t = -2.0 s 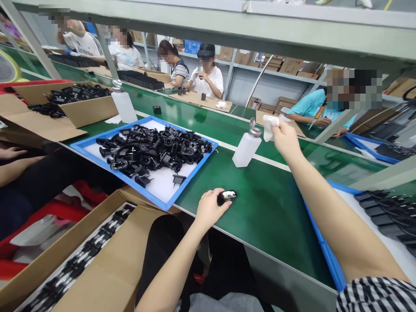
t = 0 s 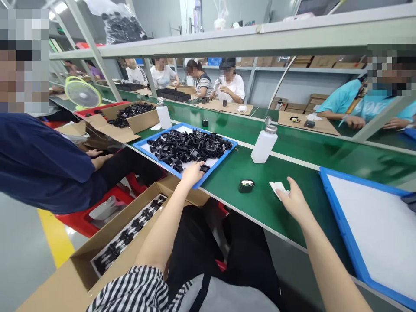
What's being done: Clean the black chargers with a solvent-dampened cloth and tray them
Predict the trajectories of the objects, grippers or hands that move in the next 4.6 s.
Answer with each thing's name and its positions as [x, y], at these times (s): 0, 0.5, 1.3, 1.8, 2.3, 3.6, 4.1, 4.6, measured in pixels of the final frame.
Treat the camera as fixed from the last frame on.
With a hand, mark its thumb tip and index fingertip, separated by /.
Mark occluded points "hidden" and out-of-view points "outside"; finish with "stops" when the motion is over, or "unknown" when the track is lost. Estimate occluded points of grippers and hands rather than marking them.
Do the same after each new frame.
black charger plug cap: [204, 168] [234, 175] [246, 181] [250, 181] [250, 186] hidden hidden hidden
left hand: [201, 171]/[204, 163] [234, 179]/[234, 170] [246, 187]/[245, 179] [247, 189]/[244, 183] [242, 194]/[243, 187] [239, 194]/[240, 190] [232, 189]/[236, 191] [231, 189]/[235, 192]
right hand: [276, 187]/[284, 176] [241, 182]/[233, 174] [249, 185]/[245, 181] [249, 187]/[248, 185] [248, 194]/[248, 185] [394, 212]/[392, 214] unknown

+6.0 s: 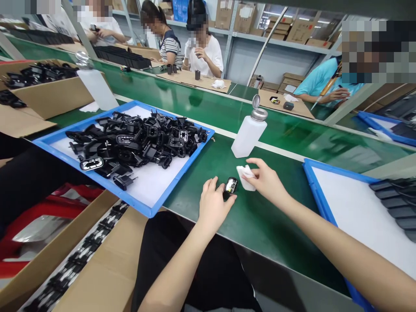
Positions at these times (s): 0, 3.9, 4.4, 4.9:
white cleaning cloth: [246, 177] hidden hidden [258, 197]
black charger body: [231, 186] hidden hidden [226, 199]
left hand: [233, 194]/[224, 185] outside [237, 195]/[235, 184] [230, 212]/[229, 196]

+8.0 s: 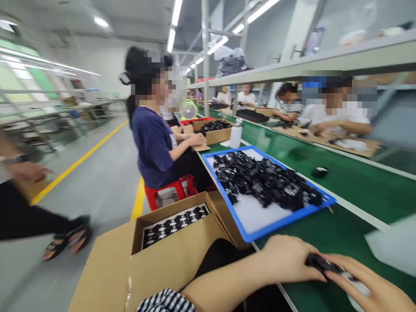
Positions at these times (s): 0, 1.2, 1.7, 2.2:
black charger body: [318, 263] [332, 267] [332, 273] hidden
left hand: [330, 282]/[321, 261] [315, 270]/[315, 263] [308, 264]/[312, 266] [318, 274]/[327, 274]

